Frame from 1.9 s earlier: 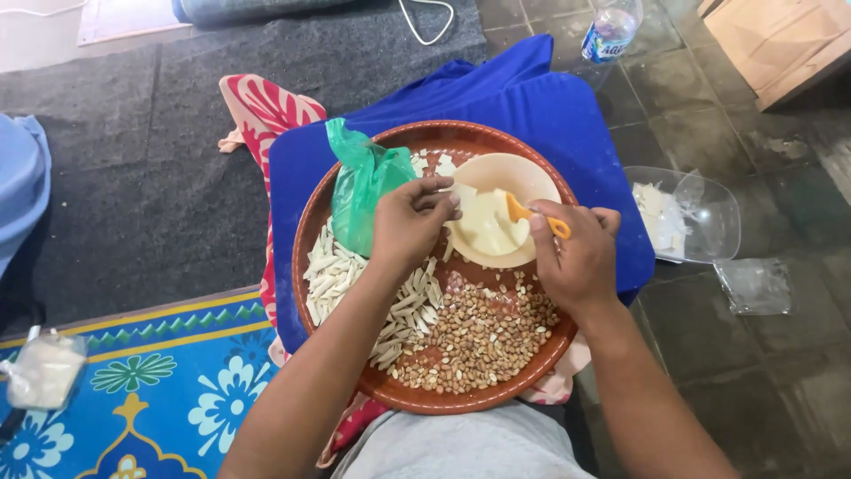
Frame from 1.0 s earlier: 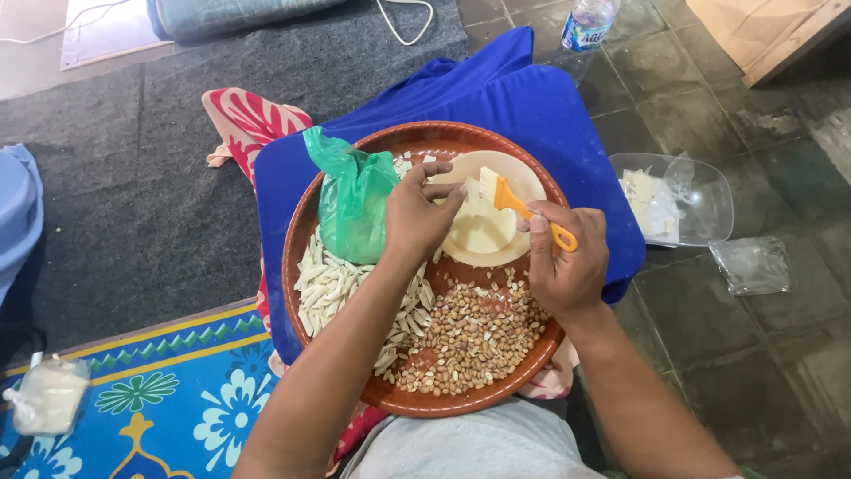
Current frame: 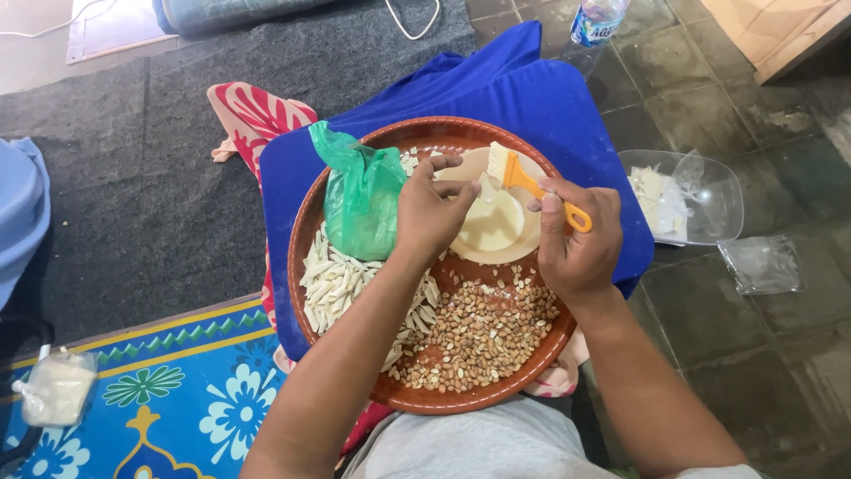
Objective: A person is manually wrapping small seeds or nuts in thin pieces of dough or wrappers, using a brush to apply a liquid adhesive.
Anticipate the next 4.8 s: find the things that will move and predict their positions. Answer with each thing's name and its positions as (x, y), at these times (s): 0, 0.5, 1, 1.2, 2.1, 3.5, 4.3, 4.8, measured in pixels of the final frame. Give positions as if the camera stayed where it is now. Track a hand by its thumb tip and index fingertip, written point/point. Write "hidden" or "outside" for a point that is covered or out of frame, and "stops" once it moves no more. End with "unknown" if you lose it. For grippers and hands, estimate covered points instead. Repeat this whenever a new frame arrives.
orange pastry brush: (527, 182) (526, 190) (526, 197) (528, 204) (539, 200) stops
small square dough wrapper: (485, 189) (488, 188) (490, 191) (489, 194) (491, 198) (471, 210) (448, 270) (457, 278)
left hand: (472, 190)/(459, 164) (477, 186)/(464, 157) (477, 192)/(467, 162) (474, 193)/(468, 164) (473, 196)/(472, 167) (455, 208)/(431, 191) (434, 275)/(411, 270) (451, 291)/(422, 279)
right hand: (550, 196)/(539, 183) (551, 201)/(541, 190) (551, 202)/(541, 197) (552, 206)/(541, 202) (564, 198)/(554, 200) (563, 221)/(606, 182) (483, 320)/(484, 308) (487, 303)/(488, 290)

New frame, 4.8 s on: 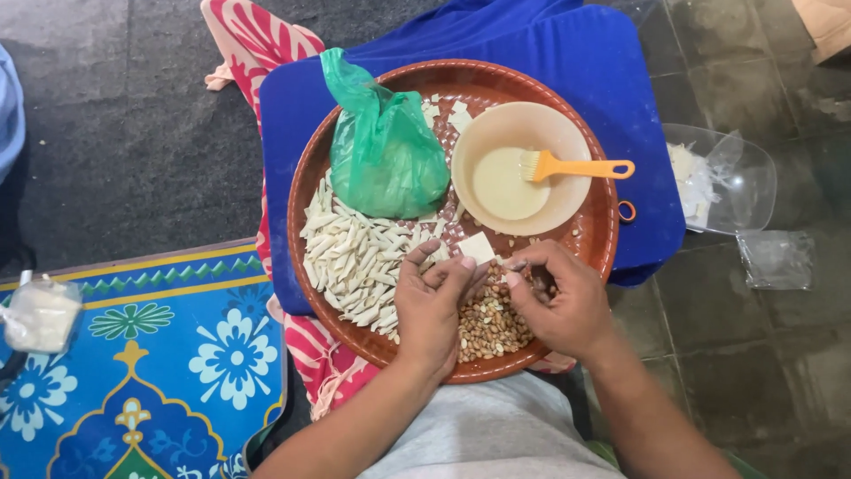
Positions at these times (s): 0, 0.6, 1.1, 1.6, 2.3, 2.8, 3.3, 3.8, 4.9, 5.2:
small square dough wrapper: (476, 249) (490, 255) (493, 256) (492, 256) (491, 255) (497, 258) (498, 262) (503, 270) (490, 276) (486, 270)
left hand: (469, 264)/(437, 247) (482, 275)/(459, 256) (485, 276)/(458, 256) (484, 277)/(458, 258) (472, 277)/(457, 256) (487, 282)/(464, 256) (495, 284)/(470, 254) (499, 290)/(471, 258) (487, 285)/(457, 256) (483, 281)/(451, 255)
right hand: (508, 281)/(510, 267) (499, 271)/(498, 259) (497, 275)/(495, 261) (496, 276)/(498, 261) (495, 280)/(498, 261) (503, 274)/(506, 267) (506, 276)/(507, 269) (510, 285)/(508, 254) (504, 273)/(493, 270) (504, 274)/(491, 270)

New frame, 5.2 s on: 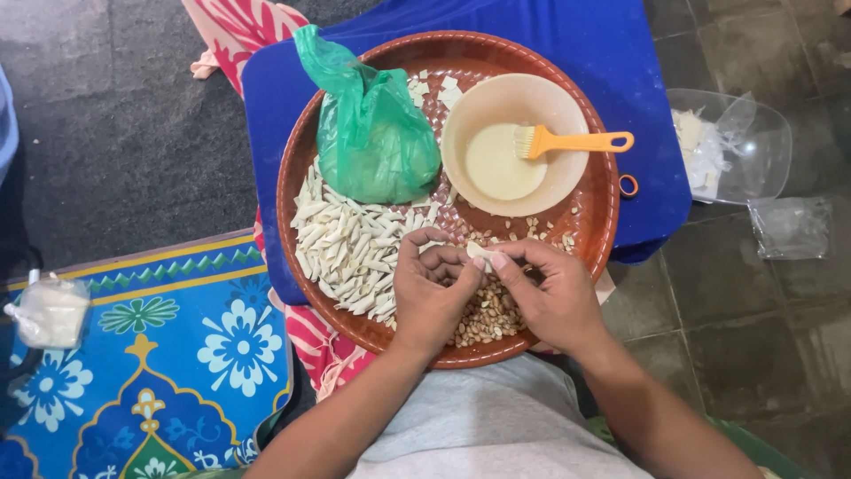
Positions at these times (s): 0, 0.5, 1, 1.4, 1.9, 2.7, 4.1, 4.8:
left hand: (479, 265)/(445, 239) (481, 263)/(443, 239) (486, 265)/(442, 241) (483, 265)/(445, 239) (486, 258)/(458, 234) (478, 256)/(451, 233) (476, 250)/(445, 226) (501, 142)/(453, 104)
right hand: (499, 257)/(486, 254) (495, 262)/(484, 256) (503, 267)/(485, 254) (497, 266)/(487, 253) (498, 262)/(494, 254) (497, 257)/(494, 252) (500, 259)/(491, 251) (539, 256)/(534, 243)

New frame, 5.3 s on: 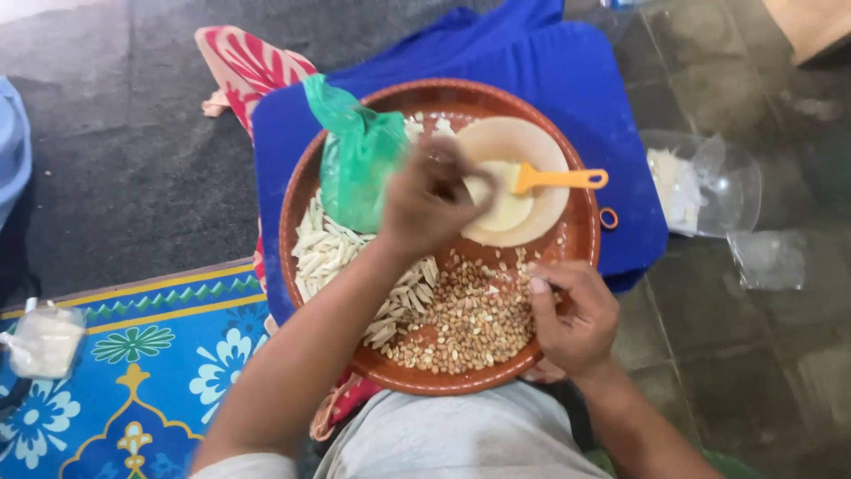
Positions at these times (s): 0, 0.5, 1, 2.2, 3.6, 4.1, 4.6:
green plastic bag: (359, 164) (359, 164) (359, 164) (359, 164) (359, 164) (398, 175) (392, 172)
left hand: (486, 182)/(445, 154) (470, 220)/(419, 186) (323, 255)/(277, 229) (377, 281)/(373, 240) (372, 201)/(369, 163) (368, 154)/(395, 141) (385, 159)/(406, 169)
right hand: (536, 275)/(531, 269) (527, 276)/(521, 271) (520, 274)/(517, 267) (516, 272)/(514, 269) (515, 277)/(510, 271) (483, 302)/(478, 274) (485, 307)/(482, 289)

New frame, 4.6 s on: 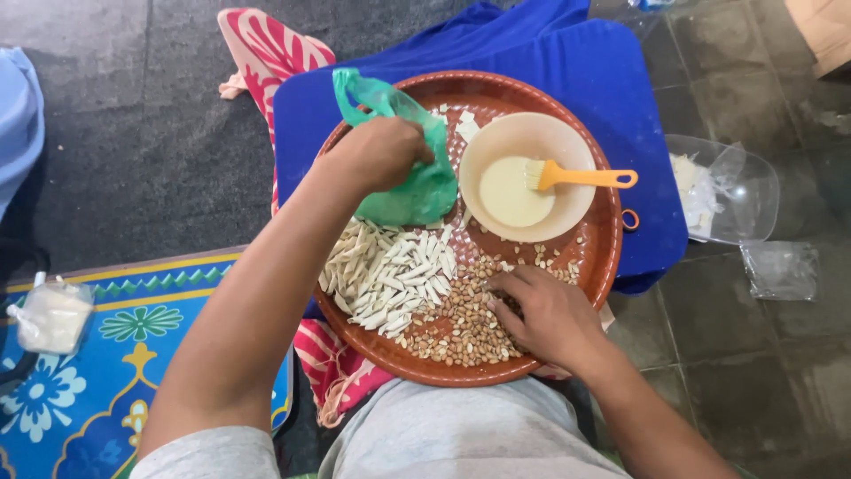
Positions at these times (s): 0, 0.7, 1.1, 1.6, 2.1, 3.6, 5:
small square dough wrapper: hidden hidden hidden hidden (400, 142) hidden (391, 126)
left hand: (403, 155)/(423, 166) (389, 145)/(396, 155) (403, 158)/(412, 160) (394, 163)/(402, 162) (384, 139)/(391, 130) (410, 151)/(413, 148) (381, 123)/(396, 112)

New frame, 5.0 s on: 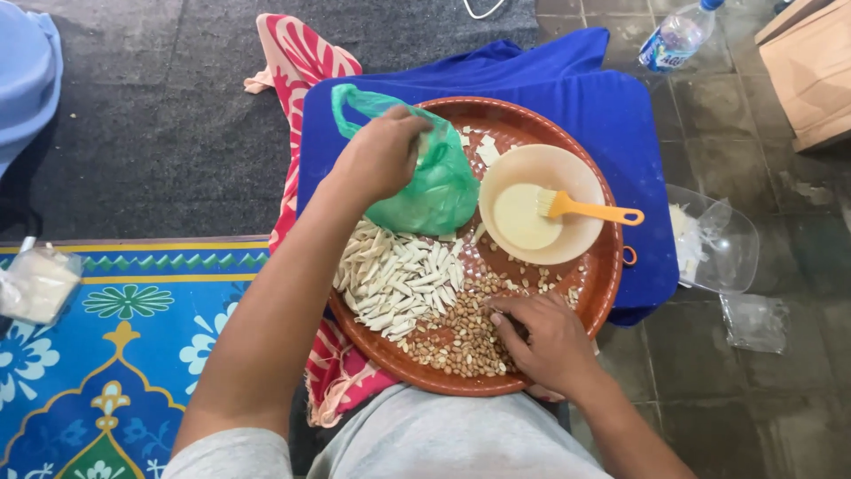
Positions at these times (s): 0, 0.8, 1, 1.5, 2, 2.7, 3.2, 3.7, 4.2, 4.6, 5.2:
green plastic bag: (425, 178) (414, 168) (423, 171) (436, 164) (422, 180) stops
small square dough wrapper: (422, 144) (360, 147) (394, 159) (449, 178) (442, 191) (467, 318) (471, 317) (476, 336) (467, 334) (466, 322) (466, 321)
left hand: (414, 139)/(428, 132) (354, 152)/(353, 142) (391, 161)/(392, 149) (445, 175)/(449, 171) (439, 196)/(439, 186) (467, 322)/(467, 311) (462, 329)/(460, 321) (468, 350)/(466, 339) (464, 344)/(464, 333) (461, 330)/(462, 323) (461, 330)/(468, 322)
right hand: (494, 319)/(488, 307) (497, 331)/(487, 316) (496, 328)/(491, 310) (506, 309)/(510, 310) (509, 305)/(505, 298) (477, 323)/(478, 312) (478, 327)/(480, 319) (479, 345)/(487, 321) (473, 342)/(477, 330) (474, 330)/(478, 317) (470, 326)/(470, 309)

